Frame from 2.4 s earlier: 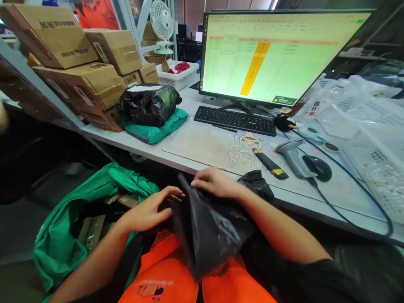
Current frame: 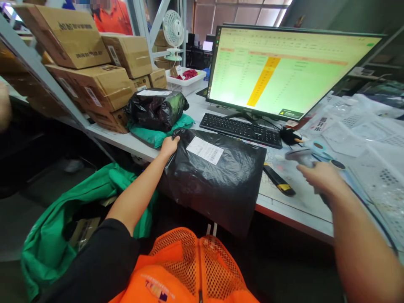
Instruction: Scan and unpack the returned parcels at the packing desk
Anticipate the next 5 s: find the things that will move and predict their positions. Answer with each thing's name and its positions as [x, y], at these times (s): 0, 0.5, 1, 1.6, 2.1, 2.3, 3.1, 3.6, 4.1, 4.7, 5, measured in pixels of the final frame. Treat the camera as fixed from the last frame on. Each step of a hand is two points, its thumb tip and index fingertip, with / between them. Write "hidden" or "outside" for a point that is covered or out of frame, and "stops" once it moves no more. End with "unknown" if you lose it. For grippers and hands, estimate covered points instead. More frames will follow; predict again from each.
large black plastic mailer bag: [213, 178] [215, 177] [212, 179] [208, 181] [209, 180] [211, 181] [217, 182] [222, 182] [221, 189] [247, 201] [247, 189]
grey barcode scanner: [307, 160] [300, 161] [294, 162] [298, 173] stops
black and yellow utility knife: [278, 180] [278, 180] [278, 180] [278, 180] [278, 180] [278, 180] [314, 171] [323, 170] [232, 163] [275, 177] [219, 182]

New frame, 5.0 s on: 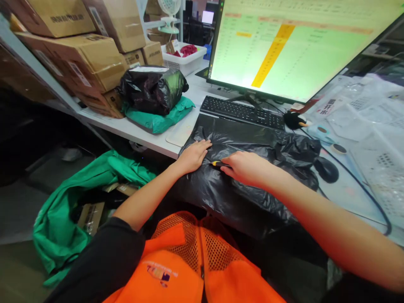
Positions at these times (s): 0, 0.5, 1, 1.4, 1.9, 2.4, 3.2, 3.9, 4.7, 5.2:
large black plastic mailer bag: [249, 173] [249, 178] [233, 166] [245, 171] [244, 166] [246, 166] [244, 170] [232, 163] [251, 174] [264, 172]
black and yellow utility knife: [222, 166] [289, 135] [254, 130] stops
white and beige lettered pouch: hidden hidden hidden [223, 169] [223, 169] [223, 169] [223, 169] [223, 169] [231, 185] [219, 190]
left hand: [206, 151]/[212, 145] [210, 152]/[214, 146] [215, 171]/[218, 161] [217, 158]/[216, 158] [220, 170]/[217, 158] [220, 164]/[221, 162] [219, 153]/[221, 139] [191, 112]/[196, 110] [221, 183]/[221, 179] [226, 188]/[231, 171]
right hand: [222, 167]/[226, 168] [279, 140]/[285, 135] [251, 132]/[250, 127] [236, 158]/[230, 157] [223, 184]/[222, 171] [224, 177]/[224, 170] [228, 185]/[227, 187] [203, 216]/[205, 223] [216, 216]/[216, 210] [238, 169]/[237, 149]

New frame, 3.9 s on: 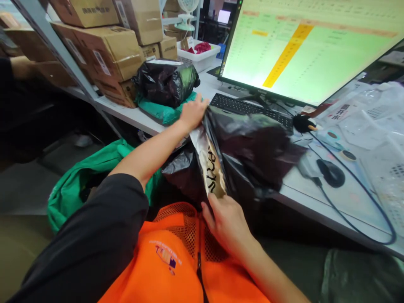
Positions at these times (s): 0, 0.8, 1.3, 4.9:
large black plastic mailer bag: [237, 156] [255, 166] [267, 166] hidden
white and beige lettered pouch: [210, 164] [234, 177] [222, 182] [227, 144]
left hand: [201, 106]/[206, 105] [225, 173]/[225, 170] [229, 181]/[235, 165] [203, 127]/[195, 123]
right hand: [205, 202]/[207, 208] [218, 202]/[217, 198] [243, 161]/[243, 144] [280, 196]/[294, 166]

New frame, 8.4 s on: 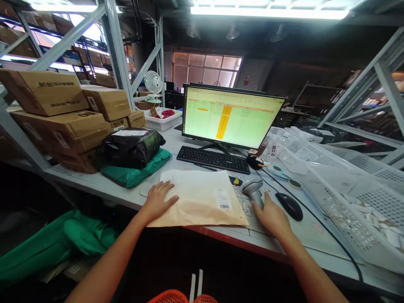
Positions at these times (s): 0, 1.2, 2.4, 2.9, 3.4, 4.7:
grey barcode scanner: [254, 192] [258, 199] stops
white and beige lettered pouch: [197, 199] [200, 198] [186, 271] hidden hidden hidden
left hand: [175, 196]/[174, 186] [172, 186]/[172, 180] [148, 275]/[158, 252] [199, 231]/[204, 221] [187, 184]/[189, 182] [187, 155]/[188, 153]
right hand: [256, 199]/[266, 192] [279, 200]/[279, 194] [238, 300]/[236, 241] unknown

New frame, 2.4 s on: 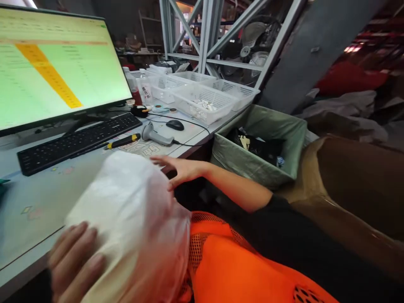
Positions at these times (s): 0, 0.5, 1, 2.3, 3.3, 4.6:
white and beige lettered pouch: [129, 227] [333, 104] hidden hidden hidden hidden
left hand: [100, 277]/[78, 260] [120, 196]/[114, 186] [67, 180]/[71, 176] [47, 156]/[48, 152] [56, 156]/[50, 151] [57, 156]/[51, 151]
right hand: [165, 194]/[153, 171] [292, 113]/[280, 114] unknown

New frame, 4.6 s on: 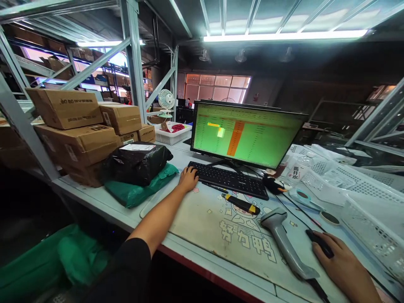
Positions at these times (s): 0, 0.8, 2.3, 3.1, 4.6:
black computer mouse: [321, 244] [328, 245] [329, 246] [328, 246] [316, 242]
left hand: [196, 176]/[197, 171] [196, 177]/[196, 172] [196, 177]/[196, 171] [197, 177]/[196, 171] [203, 182]/[201, 173]
right hand: [313, 239]/[310, 232] [319, 242]/[318, 233] [320, 242]/[319, 234] [319, 242]/[318, 233] [310, 241]/[308, 230]

